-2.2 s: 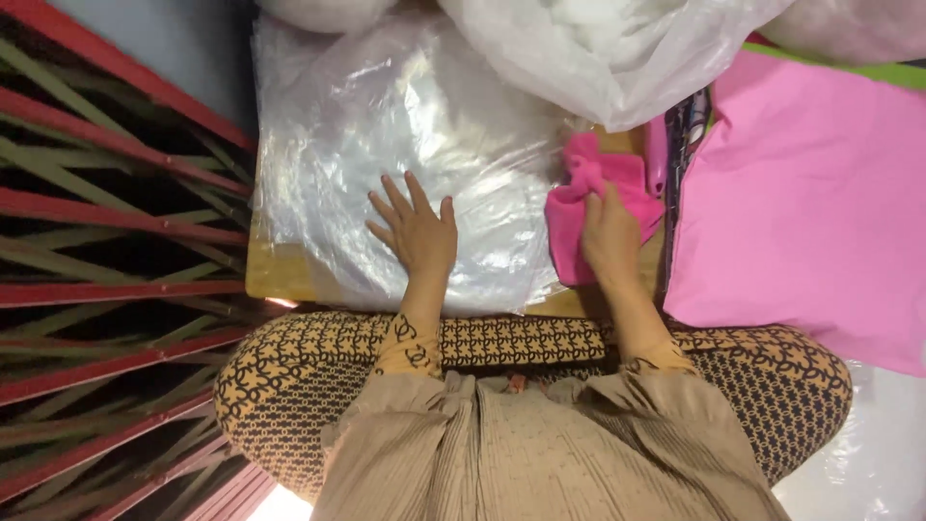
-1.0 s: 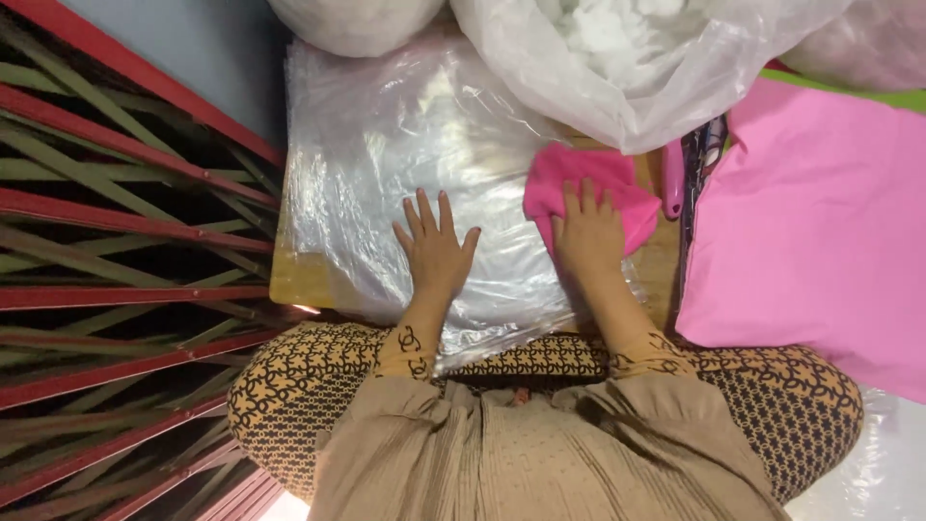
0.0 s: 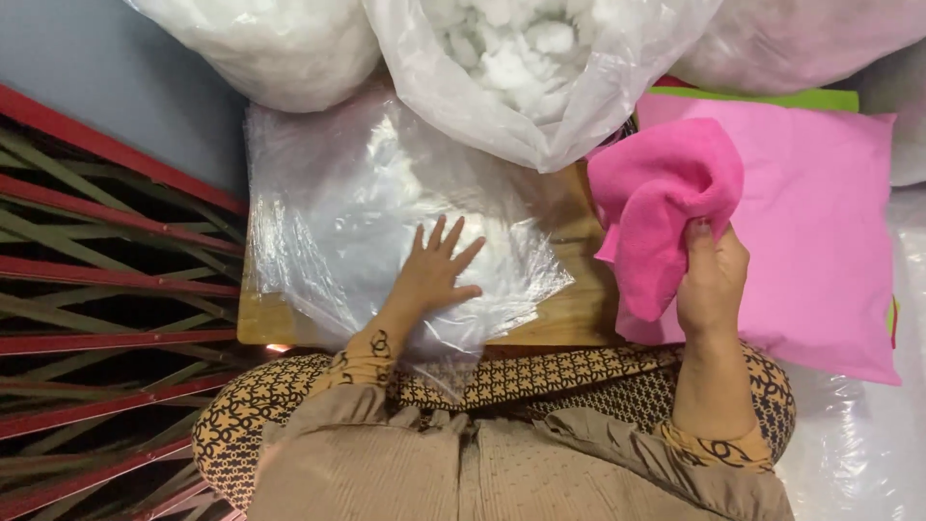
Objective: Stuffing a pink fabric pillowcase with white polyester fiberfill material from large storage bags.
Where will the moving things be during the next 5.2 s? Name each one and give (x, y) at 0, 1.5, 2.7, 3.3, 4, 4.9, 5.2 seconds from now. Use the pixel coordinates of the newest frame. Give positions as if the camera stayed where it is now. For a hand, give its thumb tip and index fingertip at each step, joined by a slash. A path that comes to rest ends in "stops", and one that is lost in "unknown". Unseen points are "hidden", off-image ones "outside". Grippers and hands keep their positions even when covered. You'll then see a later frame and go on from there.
dark pink wiping cloth: (663, 205) (473, 245) (477, 285) (527, 268) (518, 239) (490, 179) (414, 195)
clear flat plastic bag: (422, 239) (402, 225) (387, 247) (378, 242) (374, 243) (375, 227) (380, 220)
left hand: (486, 295)/(484, 242) (369, 238)/(336, 219) (396, 261)/(360, 241) (418, 282)/(363, 237) (401, 277)/(355, 236) (391, 278)/(348, 222) (391, 283)/(352, 226)
right hand: (700, 216)/(674, 207) (447, 268)/(453, 234) (456, 313)/(453, 279) (502, 287)/(505, 256) (497, 238)/(505, 209) (466, 187)/(477, 167) (395, 216)/(392, 188)

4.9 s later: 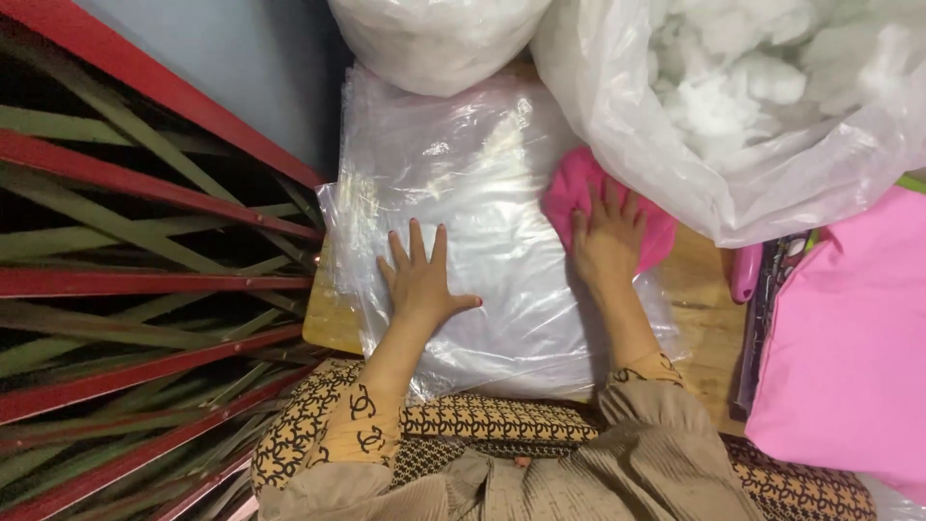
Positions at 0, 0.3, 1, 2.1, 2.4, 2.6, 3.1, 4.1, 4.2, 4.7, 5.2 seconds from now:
dark pink wiping cloth: (605, 208) (510, 205) (632, 310) (573, 143) (548, 170) (563, 138) (624, 219) (675, 265) (627, 283) (706, 288) (792, 377)
clear flat plastic bag: (492, 260) (499, 254) (499, 254) (499, 254) (499, 254) (499, 254) (503, 260) (503, 261) (499, 260) (502, 274) (510, 268)
left hand: (480, 306)/(439, 230) (476, 309)/(439, 232) (479, 309)/(431, 235) (459, 295)/(416, 226) (460, 297)/(415, 226) (458, 295)/(413, 226) (483, 301)/(439, 230) (492, 354)/(488, 265) (491, 350)/(487, 263) (584, 368)/(575, 297) (630, 343)/(634, 317)
right hand: (575, 213)/(590, 189) (484, 225)/(485, 192) (605, 325)/(614, 301) (537, 179)/(538, 144) (528, 197)/(527, 163) (576, 164)/(590, 148) (604, 204)/(615, 206) (645, 282)/(658, 250) (604, 305)/(618, 270) (706, 305)/(698, 282) (817, 392)/(780, 374)

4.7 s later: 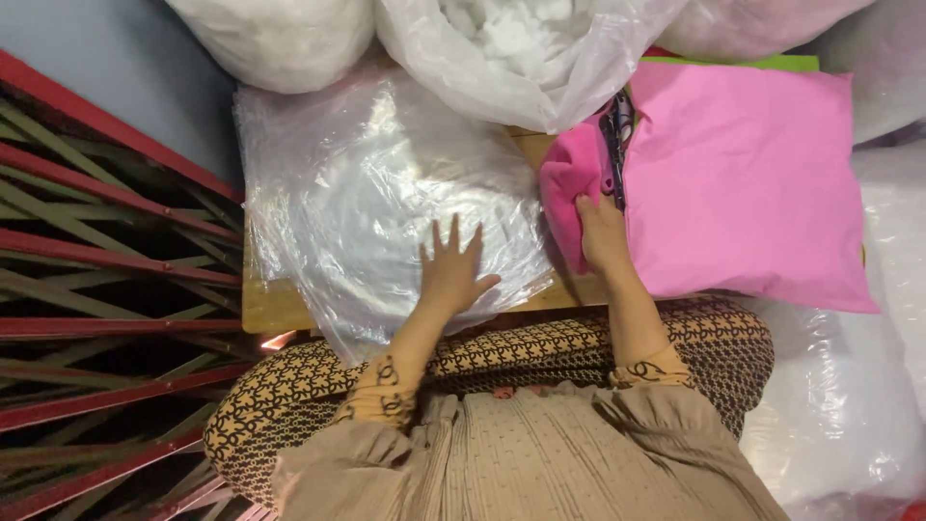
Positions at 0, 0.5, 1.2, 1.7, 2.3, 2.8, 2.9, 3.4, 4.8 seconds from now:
dark pink wiping cloth: (576, 185) (633, 214) (685, 201) (494, 232) (475, 209) (421, 213) (477, 168) (416, 148) (512, 152)
clear flat plastic bag: (405, 217) (416, 217) (495, 67) (432, 215) (434, 218) (434, 218) (434, 218) (434, 218) (417, 203)
left hand: (501, 281)/(479, 227) (536, 253)/(538, 235) (279, 85)/(315, 31) (315, 226)/(315, 228) (412, 250)/(381, 229) (377, 237)/(344, 221) (376, 238)/(343, 223) (361, 219)/(329, 206) (336, 211)/(300, 205)
right hand: (578, 197)/(571, 185) (652, 217)/(626, 216) (677, 269)/(642, 270) (486, 249)/(478, 226) (459, 236)/(450, 208) (409, 239)/(393, 209) (453, 183)/(450, 152) (387, 151)/(380, 127) (498, 164)/(493, 140)

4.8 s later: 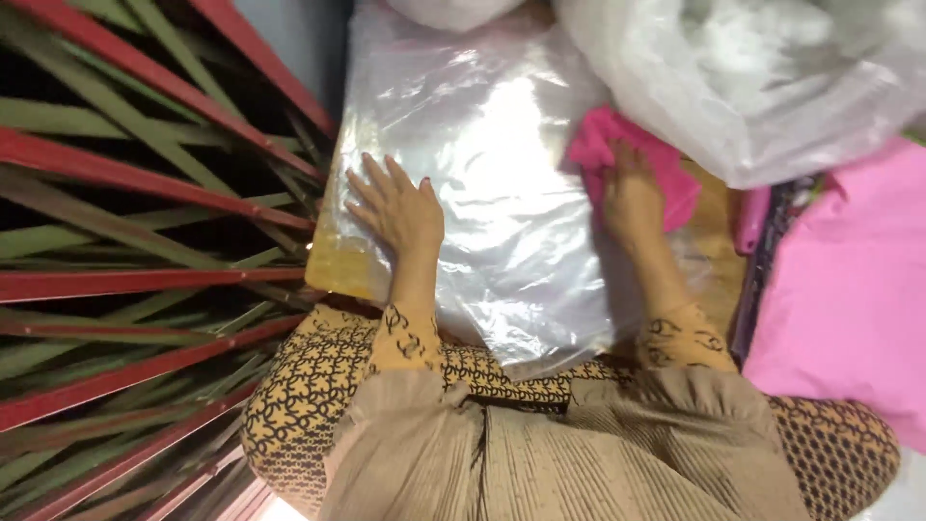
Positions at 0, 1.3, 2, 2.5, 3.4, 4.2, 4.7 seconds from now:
dark pink wiping cloth: (631, 165) (650, 245) (591, 241) (587, 284) (593, 264) (650, 201) (563, 216)
clear flat plastic bag: (514, 195) (512, 203) (509, 203) (513, 202) (532, 225) (531, 227) (529, 241)
left hand: (423, 179)/(385, 159) (571, 171)/(549, 138) (441, 216)/(421, 186) (475, 226)/(449, 195) (564, 295)/(541, 241) (557, 293)/(517, 233) (506, 254)/(468, 208)
right hand: (610, 173)/(614, 143) (664, 264)/(654, 235) (559, 250)/(566, 214) (554, 299)/(564, 263) (569, 281)/(575, 247) (661, 212)/(664, 204) (552, 223)/(548, 191)

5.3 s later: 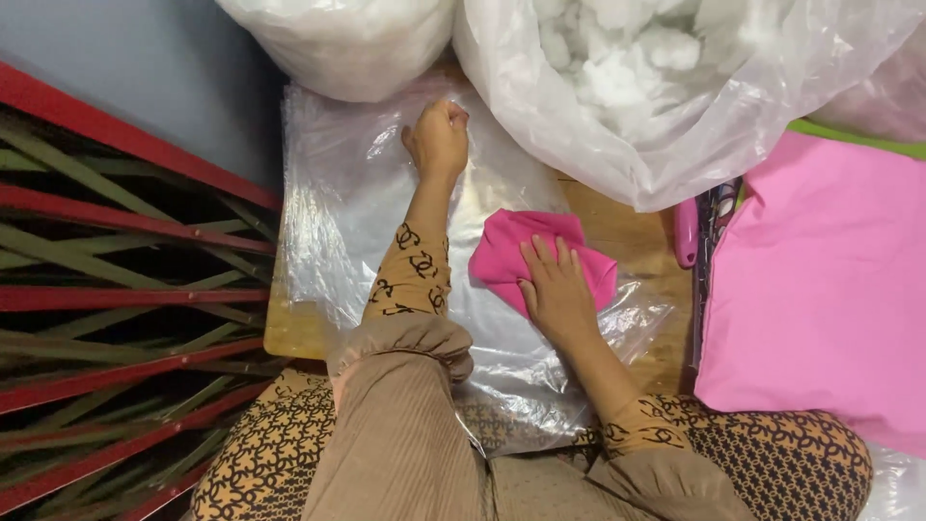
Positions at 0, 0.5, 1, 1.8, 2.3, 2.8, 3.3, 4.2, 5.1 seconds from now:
dark pink wiping cloth: (540, 260) (586, 243) (527, 174) (454, 168) (513, 211) (599, 246) (532, 306) (578, 242) (644, 253)
clear flat plastic bag: (485, 275) (501, 276) (489, 261) (489, 261) (489, 261) (478, 272) (469, 248) (460, 252) (447, 255)
left hand: (463, 116)/(462, 121) (491, 260)/(435, 230) (425, 263)/(387, 242) (400, 254)/(354, 236) (433, 260)/(402, 232) (432, 260)/(400, 233) (492, 234)/(457, 203) (512, 287)/(479, 257) (511, 356)/(503, 334)
right hand: (521, 281)/(523, 245) (587, 262)/(597, 224) (493, 177)/(495, 147) (428, 186)/(420, 156) (493, 229)/(482, 201) (578, 273)/(576, 238) (519, 332)/(507, 298) (562, 269)/(573, 244) (634, 285)/(626, 260)

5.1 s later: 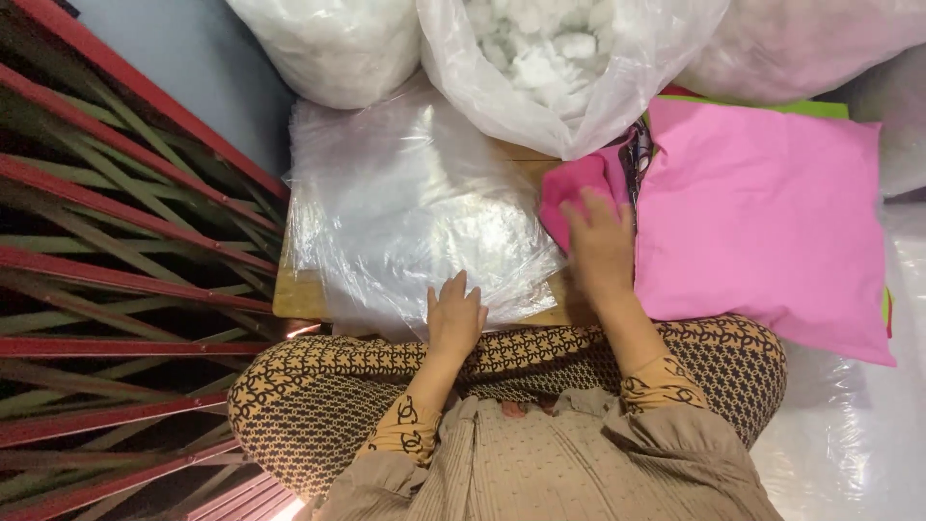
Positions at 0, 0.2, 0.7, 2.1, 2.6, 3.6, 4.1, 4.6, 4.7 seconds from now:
dark pink wiping cloth: (579, 200) (575, 224) stops
clear flat plastic bag: (427, 232) (419, 233) (453, 176) (421, 213) (421, 232) stops
light pink pillowcase: (760, 224) (760, 224) (760, 224) (760, 224) (760, 224) (635, 142) (396, 138) (468, 206) (470, 207)
left hand: (484, 308)/(477, 292) (471, 297)/(471, 296) (377, 198)/(368, 191) (405, 181)/(372, 160) (451, 201)/(436, 177) (569, 135)/(565, 66) (346, 187)/(347, 179) (490, 252)/(487, 239) (495, 267)/(497, 245)
right hand: (573, 225)/(562, 203) (522, 272)/(513, 260) (552, 135)/(553, 138) (414, 192)/(417, 161) (460, 232)/(452, 213) (837, 138)/(818, 141) (524, 124)/(495, 119) (508, 261)/(505, 250) (501, 253)/(500, 236)

